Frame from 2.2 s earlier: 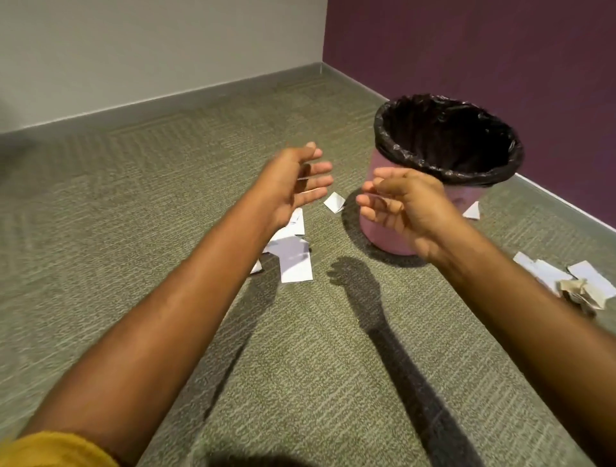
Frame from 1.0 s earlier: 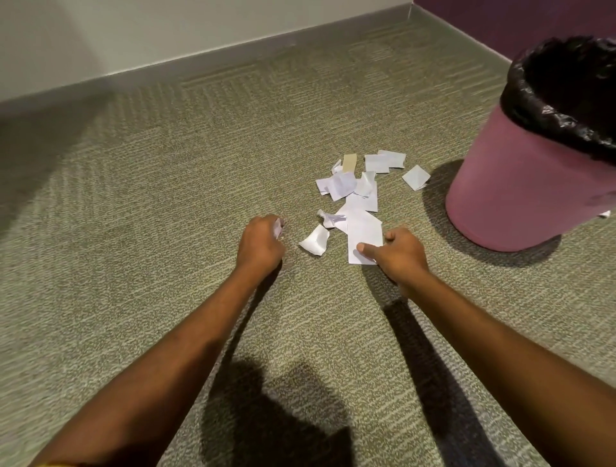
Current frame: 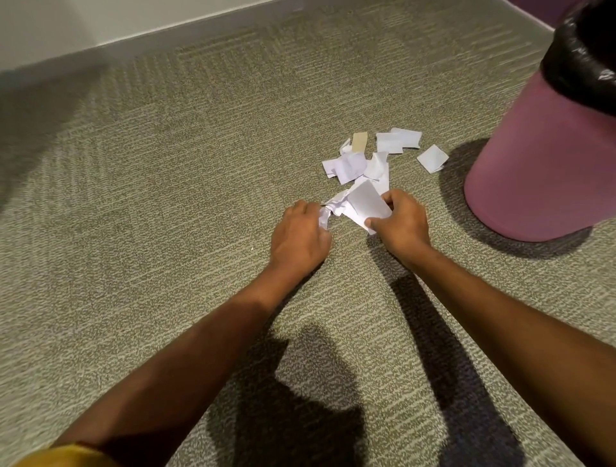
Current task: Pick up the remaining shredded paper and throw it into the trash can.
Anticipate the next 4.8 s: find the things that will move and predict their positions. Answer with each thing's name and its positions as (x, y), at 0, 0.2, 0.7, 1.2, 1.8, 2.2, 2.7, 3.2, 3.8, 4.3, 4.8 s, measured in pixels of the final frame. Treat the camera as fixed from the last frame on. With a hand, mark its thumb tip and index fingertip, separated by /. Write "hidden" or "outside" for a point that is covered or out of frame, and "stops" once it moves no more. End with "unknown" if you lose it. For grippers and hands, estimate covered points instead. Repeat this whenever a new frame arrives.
bunch of white paper scraps: (356, 204) (351, 206) (330, 210) (342, 215) (398, 183) (506, 85) outside hidden hidden hidden hidden
left hand: (322, 224)/(315, 211) (315, 218)/(311, 215) (311, 215)/(312, 209) (333, 224)/(337, 216) (381, 196)/(384, 184) (476, 107)/(482, 95) outside outside (390, 156)/(397, 137) (360, 165)/(335, 152) (351, 177)/(334, 164)
right hand: (367, 222)/(382, 208) (363, 220)/(373, 207) (341, 225)/(346, 210) (350, 232)/(352, 217) (396, 207)/(406, 186) (492, 127)/(516, 99) outside outside (478, 164)/(484, 149) (391, 242)/(396, 230) (382, 196)/(401, 187)

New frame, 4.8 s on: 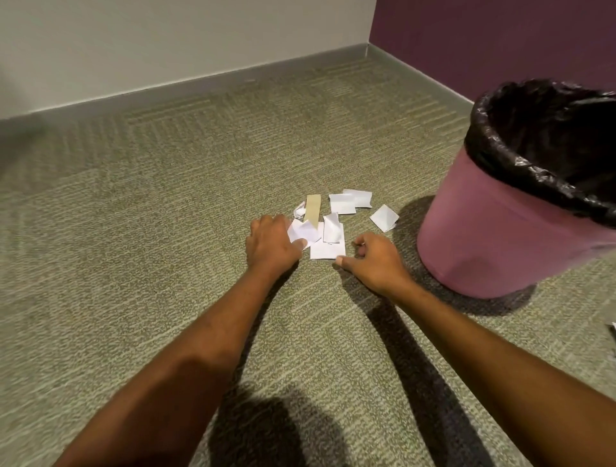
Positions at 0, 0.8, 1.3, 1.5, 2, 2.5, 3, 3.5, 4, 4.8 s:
bunch of white paper scraps: (319, 236) (311, 236) (319, 240) (324, 251) (345, 235) (397, 146) outside (611, 162) hidden hidden
left hand: (305, 240)/(287, 227) (294, 246)/(285, 231) (302, 241)/(296, 236) (310, 243)/(313, 237) (321, 234)/(327, 225) (365, 147)/(373, 132) (550, 50)/(563, 50) (608, 25)/(567, 94) (370, 110)/(394, 129) (321, 220)/(297, 195)
right hand: (336, 260)/(355, 248) (316, 262)/(326, 218) (323, 258)/(327, 230) (330, 260)/(336, 234) (350, 250)/(361, 216) (403, 174)/(426, 118) outside outside (504, 147)/(504, 124) (341, 298)/(338, 273)

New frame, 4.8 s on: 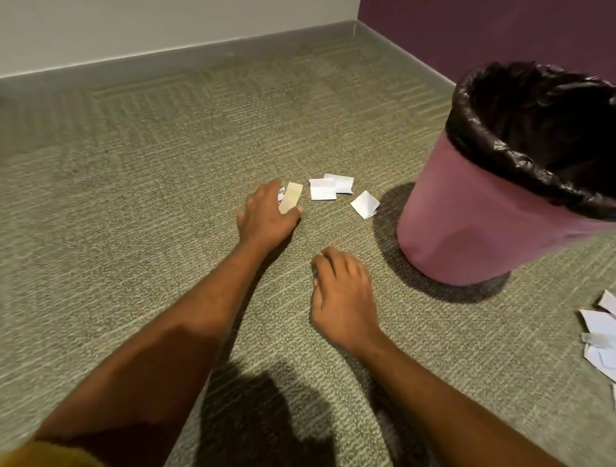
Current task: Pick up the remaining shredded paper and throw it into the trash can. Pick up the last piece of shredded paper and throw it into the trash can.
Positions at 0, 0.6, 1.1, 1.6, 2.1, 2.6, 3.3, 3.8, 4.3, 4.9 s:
tan paper strip with small white scrap: (290, 197) (294, 194) (295, 194) (288, 196) (305, 226) (315, 255) (525, 71) hidden hidden hidden
bunch of folded white paper pieces: (331, 187) (331, 187) (320, 187) (320, 199) (346, 232) (349, 251) outside outside hidden hidden
left hand: (302, 206)/(278, 180) (291, 203)/(280, 193) (290, 205)/(284, 193) (283, 212)/(279, 190) (300, 230)/(299, 221) (312, 262)/(326, 254) (511, 96)/(518, 75) outside outside outside
right hand: (320, 286)/(317, 261) (329, 228)/(350, 201) (315, 190)/(336, 169) (325, 201)/(336, 198) (349, 229)/(352, 241) (350, 245)/(337, 264) outside/(572, 85) outside outside outside

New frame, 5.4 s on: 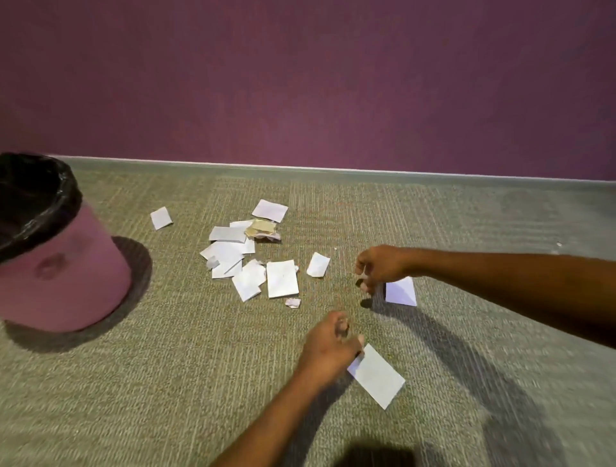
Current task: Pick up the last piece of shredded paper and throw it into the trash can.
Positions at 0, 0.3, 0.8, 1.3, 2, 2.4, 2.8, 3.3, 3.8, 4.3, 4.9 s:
rectangular white paper sheet: (377, 376) (383, 375) (378, 385) (294, 320) (260, 316) (210, 295) (58, 265) outside (5, 241) hidden hidden
bunch of white paper pieces: (400, 291) (400, 291) (378, 269) (325, 253) (332, 268) (309, 304) (296, 318) (140, 232) outside hidden hidden
left hand: (365, 340)/(352, 319) (397, 399)/(373, 338) (385, 380)/(365, 362) (300, 299)/(284, 306) (276, 307)/(263, 299) (238, 288)/(226, 278) (89, 237)/(65, 249) outside outside (16, 161)/(39, 164) (198, 240)/(199, 237)
right hand: (369, 290)/(364, 278) (401, 302)/(382, 267) (388, 283)/(379, 273) (330, 258)/(320, 252) (329, 283)/(321, 269) (305, 312)/(285, 300) (305, 313)/(300, 310) (149, 244)/(159, 239) outside (44, 167)/(38, 171) (261, 237)/(265, 235)

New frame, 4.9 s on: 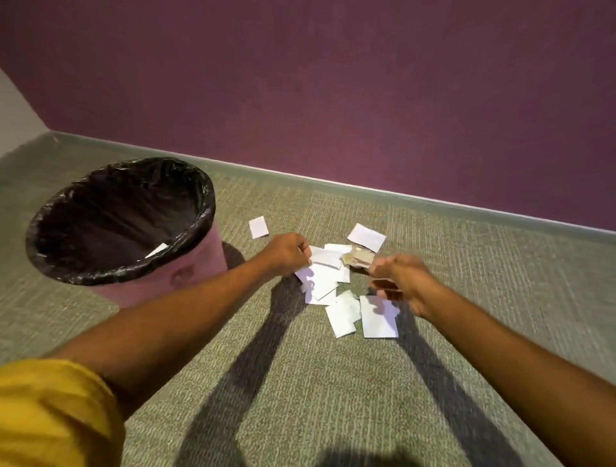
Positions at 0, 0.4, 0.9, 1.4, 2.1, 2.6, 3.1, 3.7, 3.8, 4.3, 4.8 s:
rectangular white paper piece: (378, 317) (376, 320) (380, 334) (373, 333) (372, 335) (375, 344) (324, 246) (175, 198) (157, 211) hidden hidden
white paper scrap: (319, 278) (323, 284) (322, 285) (324, 283) (321, 277) (308, 292) (288, 238) (127, 185) (134, 204) hidden hidden
small crumpled white paper scrap: hidden hidden hidden (365, 303) (358, 291) (472, 278) stops
left hand: (304, 264)/(305, 260) (311, 298)/(313, 284) (315, 280)/(304, 278) (318, 287)/(311, 280) (306, 280)/(310, 265) (293, 293)/(304, 290) (288, 250)/(293, 247) (126, 180)/(158, 185) (114, 185)/(142, 197) (166, 185)/(177, 184) (303, 276)/(304, 273)
right hand: (373, 275)/(376, 273) (360, 320)/(388, 306) (376, 336)/(386, 324) (377, 337)/(367, 317) (381, 332)/(377, 316) (383, 343)/(381, 338) (320, 248)/(321, 237) (163, 185)/(168, 184) (154, 190)/(161, 192) (221, 205)/(215, 201) (328, 274)/(326, 267)

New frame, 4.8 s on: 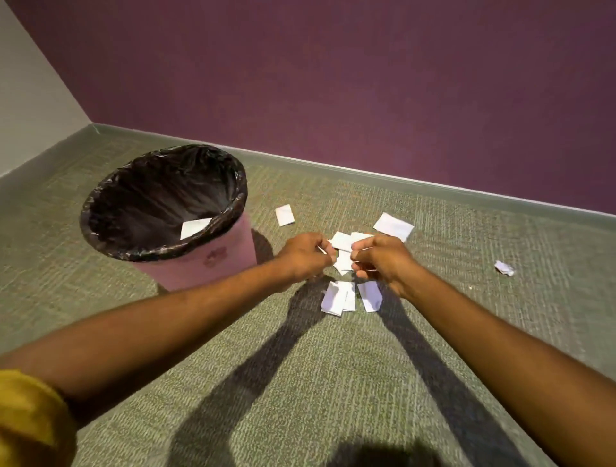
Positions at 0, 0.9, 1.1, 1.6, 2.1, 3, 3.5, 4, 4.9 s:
small stack of white paper scraps: (338, 298) (350, 299) (348, 299) (331, 286) (324, 259) (326, 267) (324, 208) (201, 161) hidden
bunch of white paper scraps: (370, 296) (369, 291) (369, 292) (353, 264) (349, 255) (355, 273) (354, 205) (240, 150) hidden
left hand: (331, 261)/(332, 258) (349, 319)/(352, 281) (348, 313)/(348, 288) (335, 280)/(328, 275) (331, 260)/(322, 256) (326, 270)/(324, 261) (330, 222)/(325, 208) (216, 180)/(203, 163) (166, 181)/(161, 171)
right hand: (356, 260)/(354, 253) (365, 309)/(370, 287) (365, 303)/(370, 292) (366, 280)/(366, 267) (366, 273)/(365, 257) (354, 283)/(359, 267) (340, 227)/(345, 203) (243, 187)/(240, 158) (215, 197)/(223, 169)

